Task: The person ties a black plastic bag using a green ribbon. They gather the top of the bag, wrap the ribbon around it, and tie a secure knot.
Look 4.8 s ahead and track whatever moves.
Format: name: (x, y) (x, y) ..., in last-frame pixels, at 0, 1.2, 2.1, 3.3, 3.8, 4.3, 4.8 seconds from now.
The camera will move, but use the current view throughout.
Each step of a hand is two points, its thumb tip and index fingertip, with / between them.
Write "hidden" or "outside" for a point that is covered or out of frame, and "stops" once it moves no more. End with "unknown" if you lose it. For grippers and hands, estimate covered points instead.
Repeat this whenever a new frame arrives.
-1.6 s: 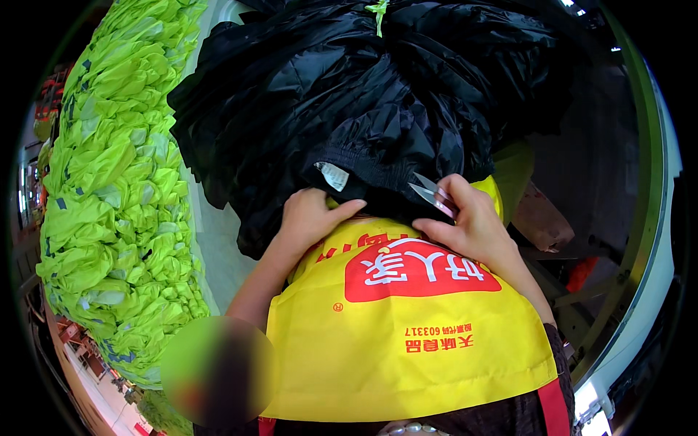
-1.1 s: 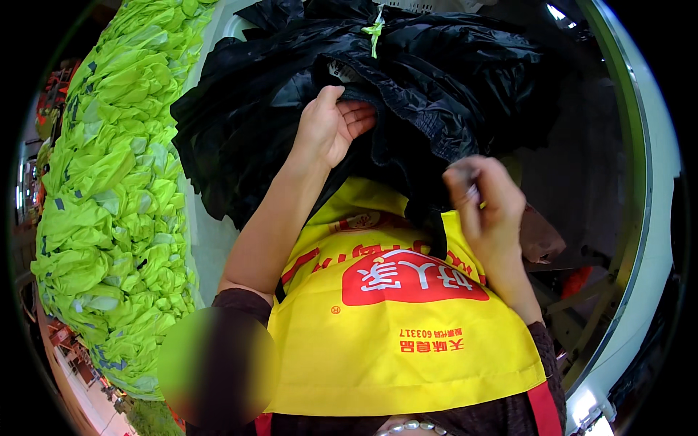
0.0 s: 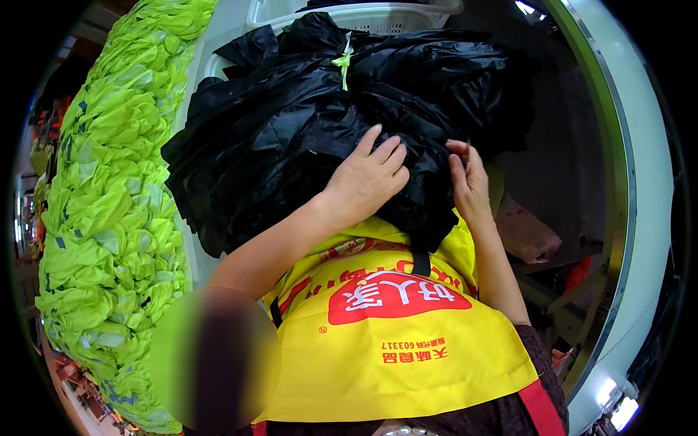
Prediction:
light green ribbon: (344, 64) (344, 64) (348, 72) (352, 61) (350, 66) (360, 75) (363, 83)
left hand: (386, 181)/(403, 165) (416, 190)/(416, 173) (345, 61)/(344, 59) (350, 58)/(363, 71) (348, 63)/(356, 70) (362, 60)/(362, 71) (354, 61)/(361, 72)
right hand: (449, 160)/(445, 148) (618, 143)/(631, 129) (371, 39)/(379, 35) (359, 72)/(343, 63) (376, 87)/(379, 84) (368, 49)/(373, 63) (369, 86)/(379, 102)

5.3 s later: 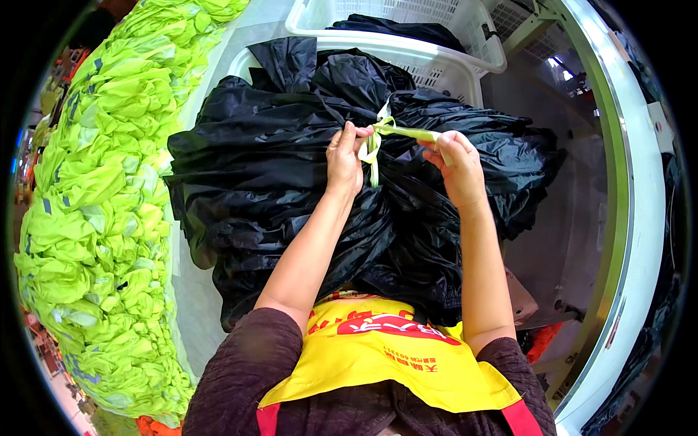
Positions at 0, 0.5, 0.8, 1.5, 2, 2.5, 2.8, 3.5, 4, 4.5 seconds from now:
light green ribbon: (381, 131) (374, 135) (381, 133) (378, 128) (366, 152) (376, 119) (372, 121) (386, 128) (375, 125) (390, 151)
left hand: (347, 125)/(363, 132) (355, 130)/(358, 127) (376, 148)/(366, 145) (348, 138)/(357, 141) (347, 201)/(349, 194) (333, 73)/(368, 70) (298, 78)/(316, 76) (359, 139)/(349, 133) (374, 134)/(376, 134) (382, 144)/(375, 142)
right hand: (441, 140)/(435, 144) (388, 120)/(400, 118) (389, 121)/(396, 118) (399, 112)/(395, 113) (392, 122)/(393, 118) (372, 135)/(375, 121) (376, 130)/(376, 126) (438, 103)/(419, 107) (390, 132)/(391, 129) (404, 152)/(404, 156)

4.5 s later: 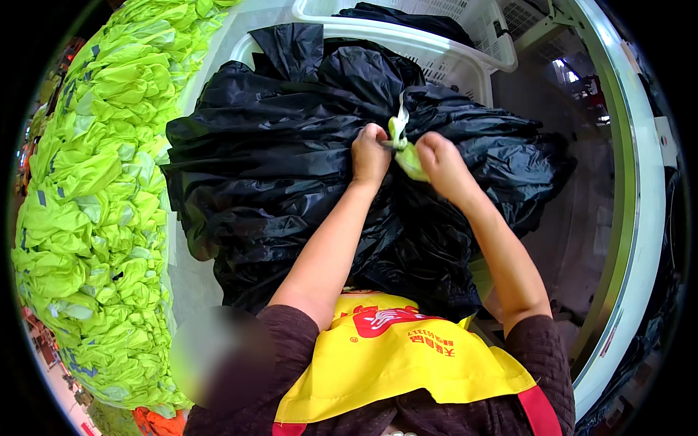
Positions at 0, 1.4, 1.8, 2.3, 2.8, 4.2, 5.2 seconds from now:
light green ribbon: (401, 147) (408, 180) (398, 151) (411, 139) (396, 133) (415, 171) (406, 158)
left hand: (393, 139)/(385, 136) (398, 142)/(395, 153) (390, 156)/(392, 157) (401, 146)/(403, 143) (388, 138)/(384, 144) (404, 153)/(397, 152) (403, 168)/(403, 161)
right hand: (417, 150)/(416, 153) (445, 229)/(449, 252) (448, 184)/(455, 167) (411, 129)/(411, 123) (397, 147)/(404, 145) (430, 191)/(427, 198) (417, 164)/(418, 160)

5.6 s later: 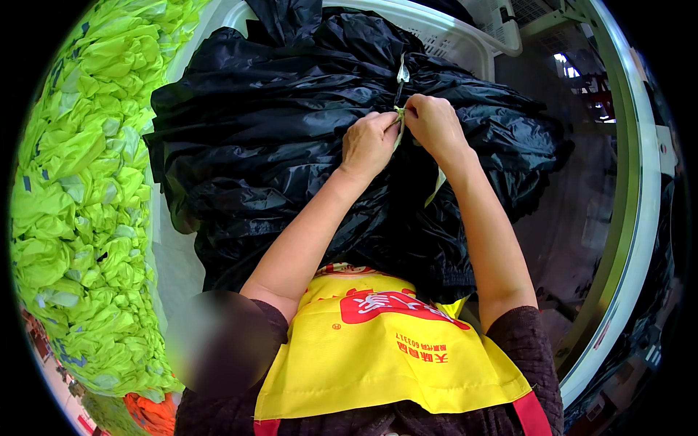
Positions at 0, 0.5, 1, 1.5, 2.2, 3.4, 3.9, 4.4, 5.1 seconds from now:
light green ribbon: (400, 114) (400, 112) (398, 116) (414, 108) (425, 91) (408, 94) (412, 103) (414, 109) (412, 104)
left hand: (397, 124)/(396, 115) (388, 120)/(390, 118) (391, 115)/(394, 112) (399, 112)/(401, 115) (380, 91)/(378, 90) (399, 106)/(395, 101) (402, 139)/(401, 138) (401, 130)/(391, 118) (409, 115)/(404, 116)
right hand: (408, 109)/(412, 111) (419, 105)/(421, 104) (413, 105)/(413, 104) (432, 97)/(430, 92) (443, 84)/(447, 84) (418, 93)/(421, 96) (423, 103)/(425, 101) (427, 111)/(427, 113) (428, 103)/(433, 105)

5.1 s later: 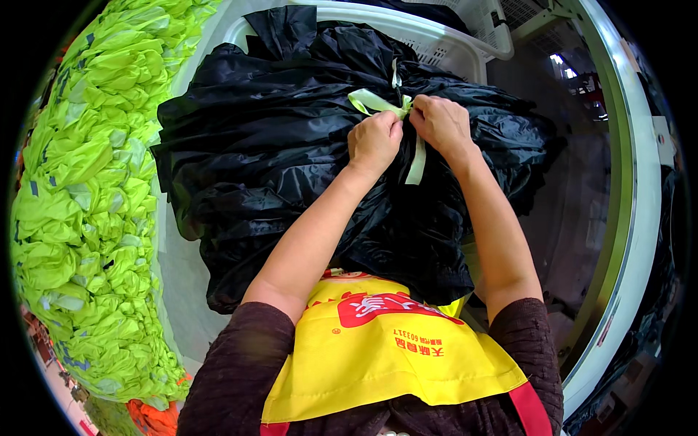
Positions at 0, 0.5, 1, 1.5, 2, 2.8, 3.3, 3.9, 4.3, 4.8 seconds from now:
light green ribbon: (401, 111) (394, 113) (387, 105) (383, 108) (389, 111) (387, 108) (389, 113) (391, 110) (395, 108) (404, 121)
left hand: (399, 122)/(394, 124) (388, 111)/(393, 120) (371, 106)/(380, 117) (364, 105)/(372, 115) (369, 107)/(377, 123) (373, 118)/(380, 130) (390, 129)/(390, 131) (386, 127)/(393, 129) (394, 139)/(393, 129) (392, 129)/(389, 125)
right hand: (417, 110)/(422, 111) (403, 134)/(403, 127) (407, 97)/(401, 102) (399, 100)/(397, 105) (415, 102)/(408, 105) (410, 108)/(414, 107) (422, 84)/(424, 75) (402, 106)/(404, 111) (413, 98)/(415, 96) (422, 148)/(429, 150)

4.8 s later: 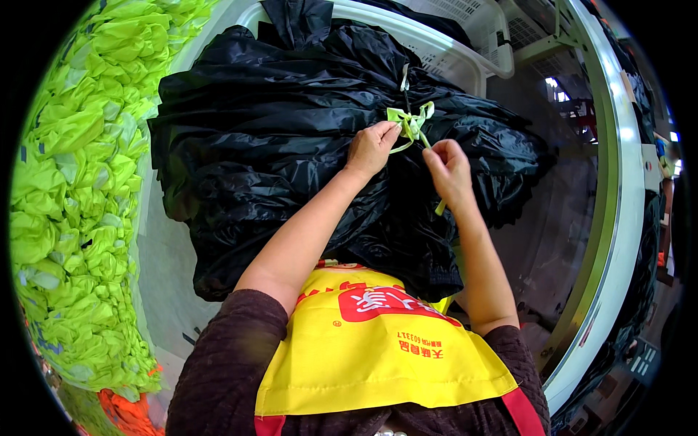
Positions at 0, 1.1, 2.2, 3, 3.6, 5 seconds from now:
light green ribbon: (411, 123) (401, 129) (409, 119) (416, 119) (391, 107) (394, 118)
left hand: (398, 130)/(395, 126) (389, 140)/(388, 128) (396, 187)/(384, 188) (401, 158)/(404, 138) (376, 111)/(379, 109) (390, 118)/(393, 124)
right hand: (426, 151)/(432, 153) (452, 172)/(460, 151) (423, 109)/(421, 116) (436, 111)/(430, 110) (404, 112)/(407, 117) (399, 121)/(402, 134)

